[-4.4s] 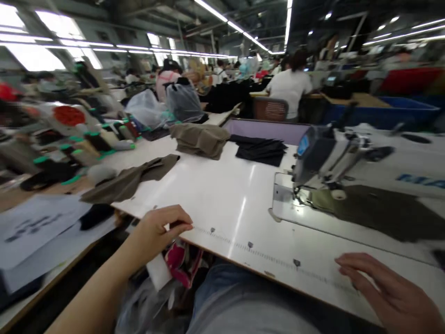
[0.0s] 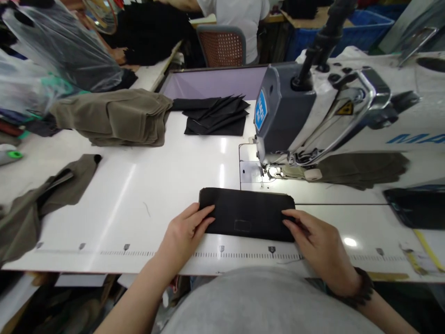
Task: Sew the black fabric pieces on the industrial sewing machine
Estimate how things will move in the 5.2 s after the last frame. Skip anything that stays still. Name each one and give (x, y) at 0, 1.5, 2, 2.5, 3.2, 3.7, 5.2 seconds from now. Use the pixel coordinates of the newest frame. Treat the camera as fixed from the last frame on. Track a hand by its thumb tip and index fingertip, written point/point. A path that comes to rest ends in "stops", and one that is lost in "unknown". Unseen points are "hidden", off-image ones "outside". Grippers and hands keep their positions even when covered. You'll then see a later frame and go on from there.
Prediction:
black rectangular fabric piece: (246, 213) (253, 218) (249, 217) (252, 217) (241, 211) (246, 190) (249, 163)
left hand: (210, 216)/(215, 207) (210, 215)/(213, 205) (209, 216)/(212, 204) (204, 210)/(206, 206) (236, 218)/(224, 188) (254, 199)/(249, 184) (263, 182)/(257, 167)

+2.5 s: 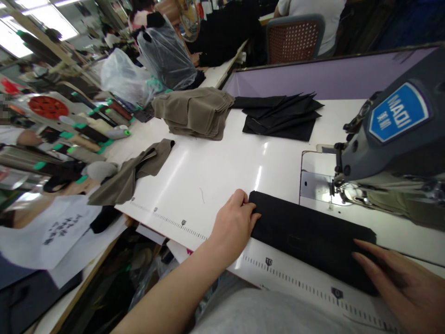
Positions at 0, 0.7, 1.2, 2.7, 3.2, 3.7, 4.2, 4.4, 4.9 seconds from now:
black rectangular fabric piece: (311, 238) (297, 227) (310, 205) (317, 174) (315, 171) (315, 160) (313, 154) (314, 153) (289, 204)
left hand: (256, 211)/(256, 208) (289, 233)/(280, 195) (319, 218)/(313, 198) (333, 201)/(326, 180) (327, 217)/(327, 214) (330, 196)/(326, 197) (331, 190)/(323, 194) (332, 187)/(325, 190) (327, 240)/(322, 230)
right hand: (358, 260)/(355, 246) (331, 254)/(312, 227) (348, 252)/(332, 243) (349, 222)/(341, 205) (351, 229)/(339, 216) (344, 217)/(337, 200) (344, 217)/(337, 202) (345, 216)/(337, 201) (359, 241)/(345, 229)

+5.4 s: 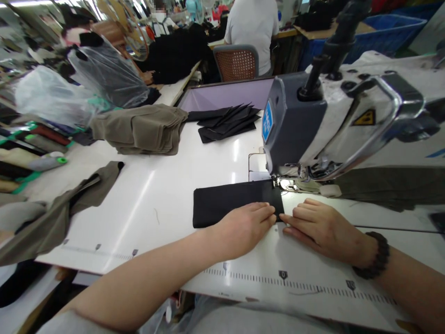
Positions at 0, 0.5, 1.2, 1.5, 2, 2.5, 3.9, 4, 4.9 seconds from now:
black rectangular fabric piece: (236, 200) (234, 182) (233, 173) (232, 173) (229, 221) (247, 209) (259, 174) (260, 174) (256, 166)
left hand: (269, 228)/(276, 220) (265, 205)/(273, 198) (264, 188)/(270, 185) (253, 191)/(258, 182) (213, 208)/(218, 196) (262, 252)/(262, 224) (269, 199)/(272, 183) (269, 199)/(272, 183) (270, 197)/(272, 193)
right hand: (287, 228)/(281, 221) (282, 211)/(278, 198) (282, 208)/(278, 196) (290, 206)/(284, 199) (294, 208)/(287, 206) (290, 221)/(282, 217) (285, 212)/(280, 203) (285, 211)/(280, 203) (283, 210)/(278, 199)

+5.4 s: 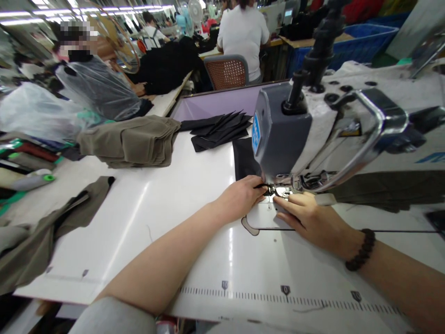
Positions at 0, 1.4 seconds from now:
black rectangular fabric piece: (248, 165) (234, 207)
left hand: (267, 197)/(265, 194) (269, 232)/(271, 227)
right hand: (281, 213)/(275, 202) (285, 235)/(280, 226)

